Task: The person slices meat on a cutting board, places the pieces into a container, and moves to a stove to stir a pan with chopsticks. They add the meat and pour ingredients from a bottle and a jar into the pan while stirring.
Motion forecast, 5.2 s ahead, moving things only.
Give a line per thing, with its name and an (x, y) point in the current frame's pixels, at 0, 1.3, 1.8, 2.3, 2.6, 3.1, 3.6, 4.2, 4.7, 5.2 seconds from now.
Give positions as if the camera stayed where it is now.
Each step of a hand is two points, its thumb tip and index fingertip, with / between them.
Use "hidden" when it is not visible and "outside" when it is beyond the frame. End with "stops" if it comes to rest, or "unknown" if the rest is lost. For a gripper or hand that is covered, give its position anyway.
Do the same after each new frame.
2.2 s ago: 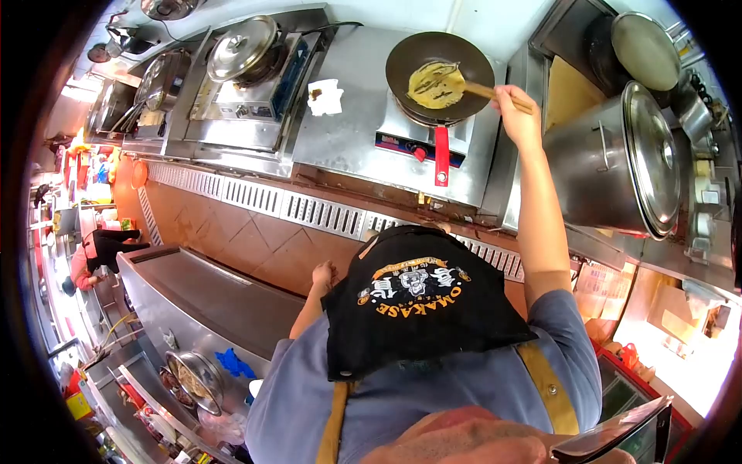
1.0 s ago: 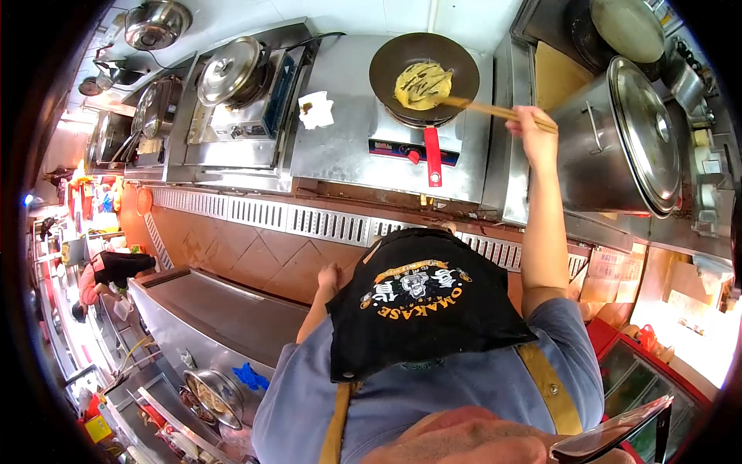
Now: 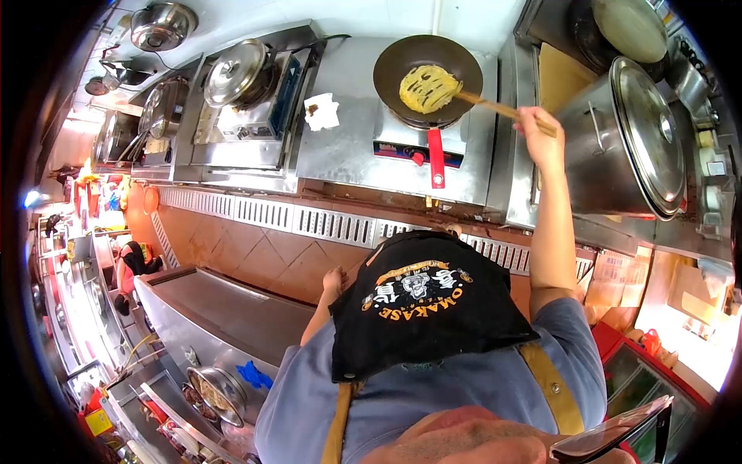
long wooden chopsticks: (501, 109) (481, 96) (471, 91) (474, 118) (493, 109) (488, 104) (478, 102) (477, 108) (477, 92) (463, 84)
right hand: (523, 110)/(519, 115) (492, 96)/(488, 97) (483, 91)/(477, 92) (503, 116)/(497, 117) (513, 110)/(508, 113) (503, 103)/(499, 104) (484, 99)/(481, 100) (502, 101)/(496, 104) (498, 90)/(492, 90) (478, 85)/(473, 85)

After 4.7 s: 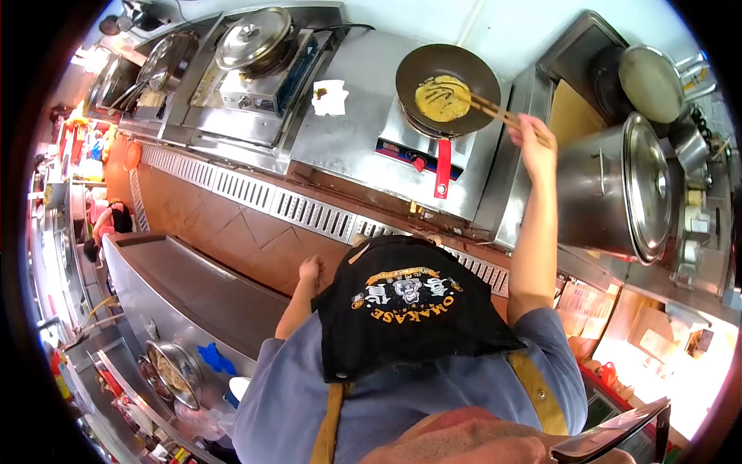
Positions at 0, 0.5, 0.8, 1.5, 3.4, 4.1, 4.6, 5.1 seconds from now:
long wooden chopsticks: (501, 115) (491, 105) (489, 102) (506, 125) (500, 110) (500, 118) (509, 120) (520, 124)
rectangular plastic container: hidden hidden hidden hidden (307, 418) (305, 413) (291, 403) (273, 322)
left hand: (318, 256)/(320, 258) (317, 269)/(320, 271) (317, 261)/(319, 264) (313, 270)/(315, 273) (332, 422)/(332, 428) (326, 413)/(325, 413) (309, 405)/(299, 399) (297, 351)/(283, 337)
right hand: (522, 119)/(514, 117) (506, 110)/(500, 108) (503, 108)/(497, 107) (519, 124)/(513, 122) (527, 106)/(523, 106) (517, 110)/(509, 108) (520, 116)/(513, 114) (532, 121)/(525, 121)

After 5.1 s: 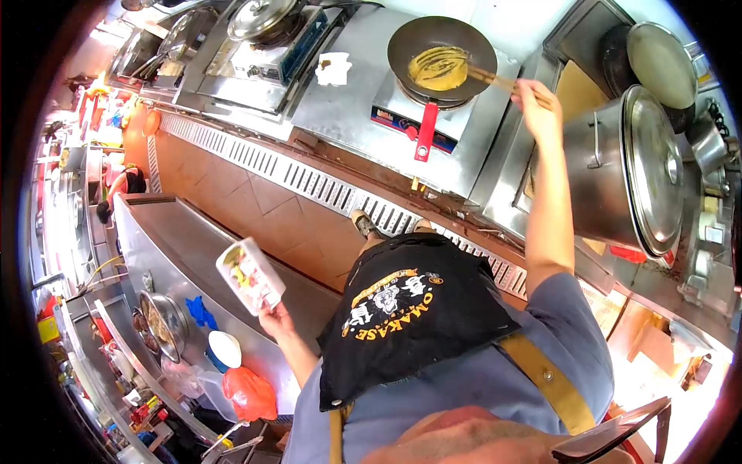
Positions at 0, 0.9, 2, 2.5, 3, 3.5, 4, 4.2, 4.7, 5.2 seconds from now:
long wooden chopsticks: (504, 85) (502, 88) (487, 86) (498, 95) (501, 93) (502, 107) (506, 99) (511, 90) (495, 91) (496, 93)
rectangular plastic container: (250, 276) (286, 204) (296, 190) (297, 182) (309, 111) (434, 18) (510, 23) (550, 19) (485, 6) (307, 119)
left hand: (269, 308)/(259, 293) (286, 239)/(284, 227) (287, 226)/(287, 215) (281, 212)/(283, 205) (282, 142)/(286, 131) (372, 16)/(352, 5) (425, 14)/outside (435, 15)/outside (391, 22)/outside (287, 147)/(281, 143)
right hand: (517, 80)/(511, 83) (523, 88)/(515, 90) (495, 76)/(492, 77) (511, 90)/(506, 90) (514, 90)/(510, 90) (525, 107)/(517, 107) (526, 96)/(518, 96) (533, 95)/(526, 94) (521, 94)/(516, 92) (511, 95)/(506, 94)

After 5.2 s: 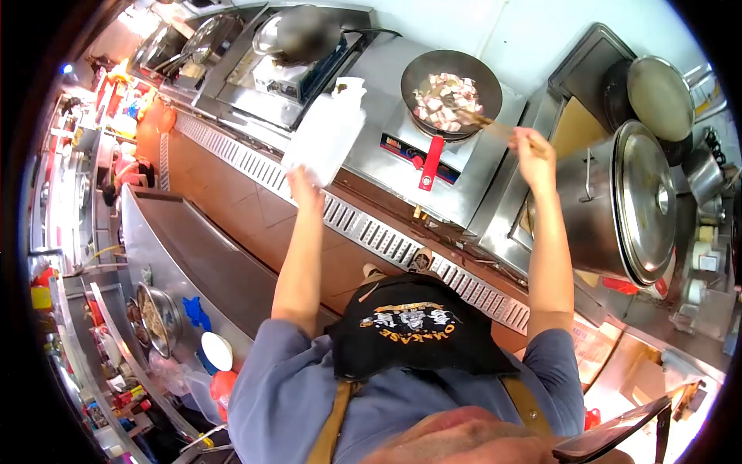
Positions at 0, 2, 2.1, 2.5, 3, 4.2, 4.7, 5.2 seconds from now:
long wooden chopsticks: (499, 129) hidden (469, 149) stops
rectangular plastic container: (323, 140) hidden (250, 381) stops
large translucent plastic jug: hidden hidden hidden (698, 333) (495, 249) (496, 117) (532, 111) (492, 116)
small yellow bottle cap: hidden hidden hidden hidden (500, 209) (274, 243) (300, 202) (341, 146)
left hand: (301, 164)/(295, 160) (291, 247)/(298, 245) (323, 217)/(331, 215) (654, 227)/(667, 199) (496, 223)/(515, 204) (267, 234)/(275, 243) (277, 222)/(284, 230) (341, 152)/(343, 142)

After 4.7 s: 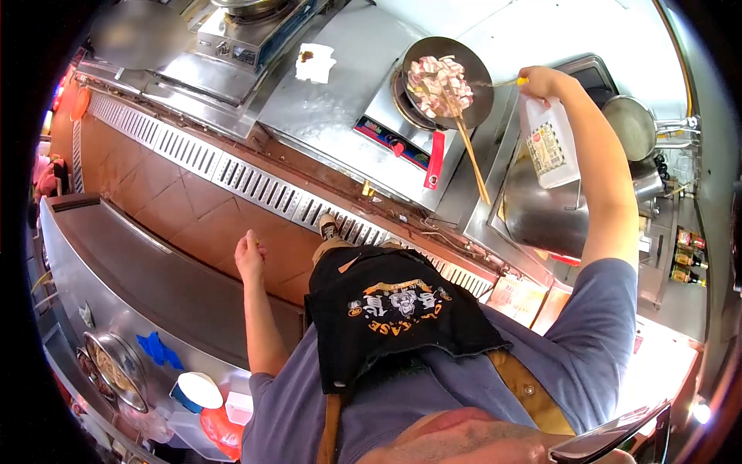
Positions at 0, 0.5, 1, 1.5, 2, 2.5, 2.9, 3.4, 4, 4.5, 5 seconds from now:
long wooden chopsticks: (470, 151) (470, 151) (470, 151) (470, 151) (470, 151) (470, 151) (470, 151) (470, 151) (523, 153) (504, 122) (503, 127)
large translucent plastic jug: (548, 137) (521, 137) (551, 242) (575, 318) (593, 356) (677, 315) hidden hidden hidden hidden hidden
small yellow bottle cap: (290, 206) (357, 142) (587, 211) (588, 305) (610, 359) (699, 336) hidden hidden hidden hidden hidden
left hand: (250, 230)/(257, 237) (361, 151)/(357, 136) (588, 222)/(589, 203) (587, 312)/(586, 303) (605, 354)/(608, 361) (584, 305)/(590, 304) (393, 302)/(393, 296) (334, 304)/(336, 303) (434, 174)/(428, 172) (439, 173)/(438, 177) (433, 172)/(431, 175)
right hand: (525, 89)/(521, 83) (531, 93)/(536, 75) (563, 224)/(578, 208) (575, 315)/(583, 305) (596, 355)/(602, 343) (696, 331)/(694, 328) (696, 308)/(696, 308) (477, 215)/(491, 193) (529, 154)/(523, 151) (517, 136)/(513, 132) (521, 140)/(513, 135)

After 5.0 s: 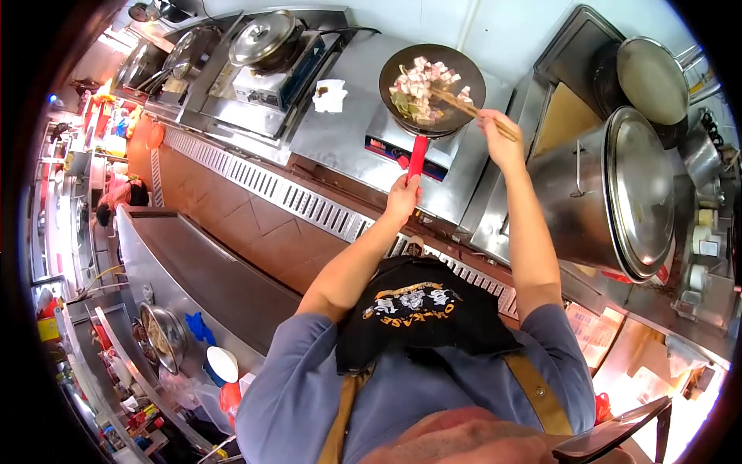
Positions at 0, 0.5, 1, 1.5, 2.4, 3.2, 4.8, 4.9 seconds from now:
long wooden chopsticks: (475, 113) (486, 106) (469, 105) (474, 96) (491, 93) (488, 121) (209, 208) (209, 225)
white bowl: (223, 364) (223, 364) (223, 364) (222, 364) (253, 189) (394, 69) (200, 346) (192, 347)
left hand: (416, 177)/(420, 181) (411, 187)/(414, 183) (239, 360)/(240, 356) (235, 364)/(230, 360) (255, 222)/(252, 204) (384, 81)/(368, 68) (213, 349)/(213, 351) (205, 349)/(203, 351)
right hand: (492, 120)/(485, 117) (505, 108)/(501, 102) (488, 103)/(487, 100) (487, 95)/(488, 92) (494, 89)/(486, 86) (507, 124)/(500, 121) (217, 231)/(220, 213) (213, 242)/(214, 229)

